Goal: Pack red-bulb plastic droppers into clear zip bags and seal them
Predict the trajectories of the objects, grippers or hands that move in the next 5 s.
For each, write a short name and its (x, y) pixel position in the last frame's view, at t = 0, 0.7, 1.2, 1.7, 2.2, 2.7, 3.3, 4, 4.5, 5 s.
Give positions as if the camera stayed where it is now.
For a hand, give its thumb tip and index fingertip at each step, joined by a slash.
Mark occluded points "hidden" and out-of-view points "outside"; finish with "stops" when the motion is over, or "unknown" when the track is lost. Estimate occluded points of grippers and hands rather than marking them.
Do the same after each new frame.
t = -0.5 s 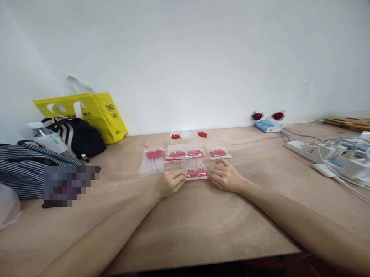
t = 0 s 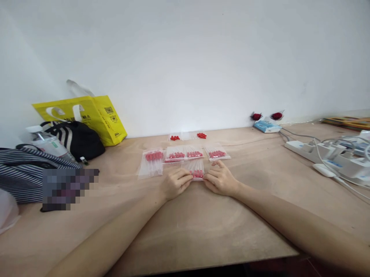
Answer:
clear zip bag of red-bulb droppers: (195, 172) (195, 170) (197, 169) (199, 176) (214, 155) (213, 153) (216, 152) stops
clear zip bag of red-bulb droppers: (152, 162) (152, 162) (152, 162) (152, 162) (154, 162) (151, 163) (171, 182) (193, 178) (197, 171) (195, 170)
left hand: (191, 180)/(194, 179) (196, 180)/(199, 180) (183, 177)/(182, 179) (176, 178)/(178, 175) (149, 160)/(143, 158) (150, 161)/(143, 167) (175, 177)/(175, 174) (195, 198)/(197, 191) (189, 181)/(193, 178) (187, 180)/(190, 180)
right hand: (206, 178)/(207, 181) (202, 178)/(202, 180) (213, 175)/(212, 179) (213, 177)/(213, 179) (225, 154)/(228, 161) (219, 152)/(220, 155) (209, 176)/(203, 172) (209, 178)/(212, 180) (206, 178)/(205, 178) (209, 174)/(211, 177)

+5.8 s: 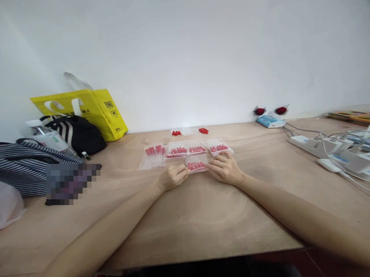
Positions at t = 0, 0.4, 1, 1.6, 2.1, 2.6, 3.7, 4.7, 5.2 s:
clear zip bag of red-bulb droppers: (197, 163) (196, 163) (198, 164) (198, 163) (211, 142) (202, 147) stops
clear zip bag of red-bulb droppers: (153, 155) (153, 155) (153, 155) (153, 155) (154, 155) (153, 157) (197, 170) (200, 166) (199, 167)
left hand: (189, 174)/(188, 174) (191, 175)/(192, 175) (188, 176)/(188, 177) (173, 162)/(176, 152) (156, 159)/(151, 154) (141, 161)/(142, 155) (189, 171)/(200, 163) (189, 177)/(191, 177) (190, 177)/(190, 178)
right hand: (208, 168)/(206, 168) (196, 172)/(196, 173) (211, 169)/(214, 170) (212, 166)/(206, 166) (215, 139)/(212, 137) (214, 154)/(212, 153) (211, 174)/(207, 174) (212, 173)/(215, 176) (212, 171)/(216, 175)

